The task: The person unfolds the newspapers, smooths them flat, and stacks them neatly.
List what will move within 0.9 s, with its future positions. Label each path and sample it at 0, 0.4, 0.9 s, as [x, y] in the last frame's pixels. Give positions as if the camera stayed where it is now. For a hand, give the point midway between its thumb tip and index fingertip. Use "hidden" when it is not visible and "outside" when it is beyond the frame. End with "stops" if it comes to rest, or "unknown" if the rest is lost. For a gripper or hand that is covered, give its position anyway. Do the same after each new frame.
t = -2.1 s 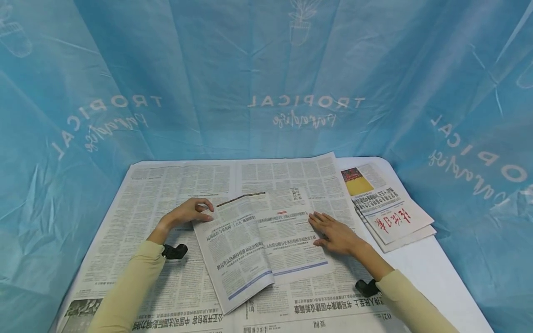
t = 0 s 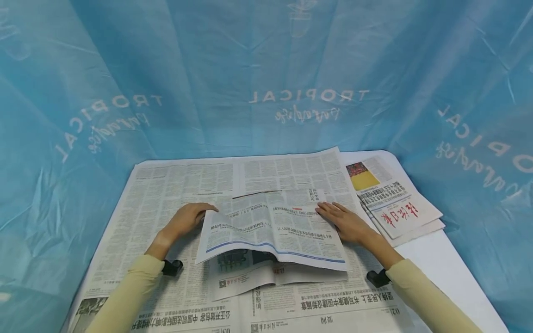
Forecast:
right hand: [321, 220] [324, 220] [330, 212]

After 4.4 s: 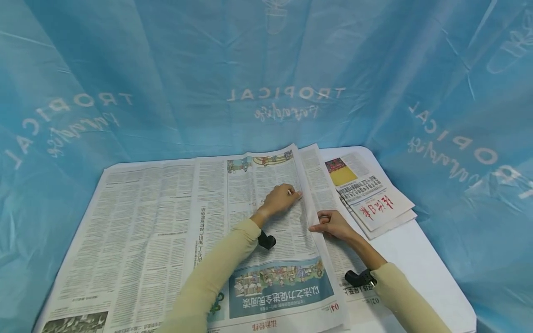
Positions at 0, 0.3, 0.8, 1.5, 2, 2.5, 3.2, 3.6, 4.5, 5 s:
Chinese newspaper: [254, 217] [255, 217] [254, 217] [266, 224] [261, 228] [260, 227] [256, 226] [255, 228] [239, 228] [228, 229]
left hand: [300, 198] [305, 197] [299, 198] [266, 188] [216, 195] [210, 199] [203, 211] [195, 219] [167, 224] [143, 227]
right hand: [318, 227] [315, 227] [318, 224] [318, 223] [318, 223] [317, 223] [317, 218] [319, 220] [331, 217] [335, 215]

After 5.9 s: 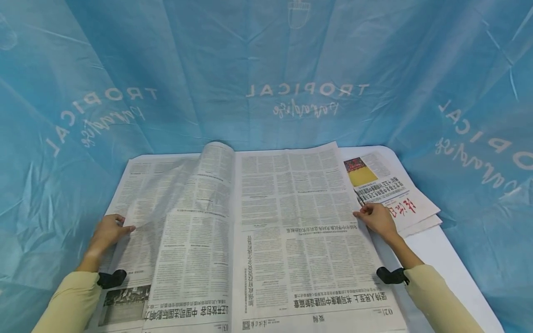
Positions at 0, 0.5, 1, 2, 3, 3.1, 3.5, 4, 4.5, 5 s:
left hand: [126, 226] [110, 226] [106, 226] [102, 225] [106, 227] [106, 227] [125, 216] [181, 216] [217, 218] [250, 219]
right hand: [360, 216] [361, 216] [363, 216] [365, 216] [364, 214] [364, 213] [356, 215] [352, 214] [380, 224] [388, 225]

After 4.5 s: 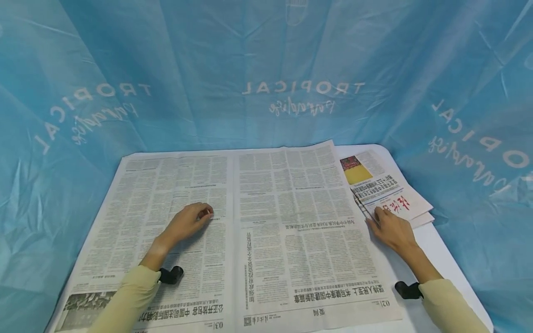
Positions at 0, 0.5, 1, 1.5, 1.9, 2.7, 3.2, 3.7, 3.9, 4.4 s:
Chinese newspaper: [383, 190] [384, 189] [384, 189] [369, 195] [347, 199] [313, 208] [306, 211] [296, 213] [287, 218] [263, 225]
left hand: [214, 216] [248, 217] [267, 220] [280, 220] [281, 219] [282, 214] [279, 207] [269, 209] [260, 212] [235, 222]
right hand: [374, 221] [381, 221] [384, 225] [366, 232] [342, 237] [299, 244] [289, 248] [283, 244] [287, 236] [294, 238]

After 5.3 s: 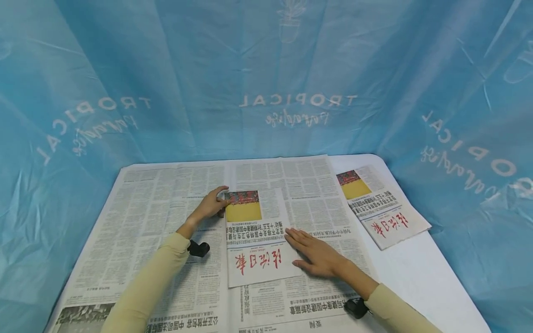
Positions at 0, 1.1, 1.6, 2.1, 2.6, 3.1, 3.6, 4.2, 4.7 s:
Chinese newspaper: [260, 234] [260, 234] [259, 233] [257, 233] [248, 242] [243, 242] [250, 242] [255, 242] [255, 241]
left hand: [229, 195] [232, 198] [230, 193] [226, 198] [215, 214] [194, 215] [195, 210] [192, 210] [195, 216]

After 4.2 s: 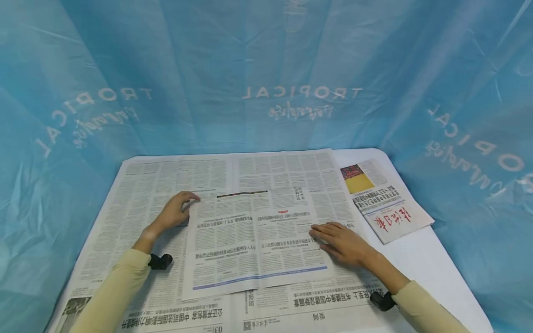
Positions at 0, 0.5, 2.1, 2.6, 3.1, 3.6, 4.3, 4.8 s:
Chinese newspaper: [257, 237] [257, 236] [253, 236] [254, 235] [258, 231] [257, 218] stops
right hand: [317, 239] [313, 211] [310, 218] [310, 217] [309, 217] [318, 205] [313, 202] [315, 211]

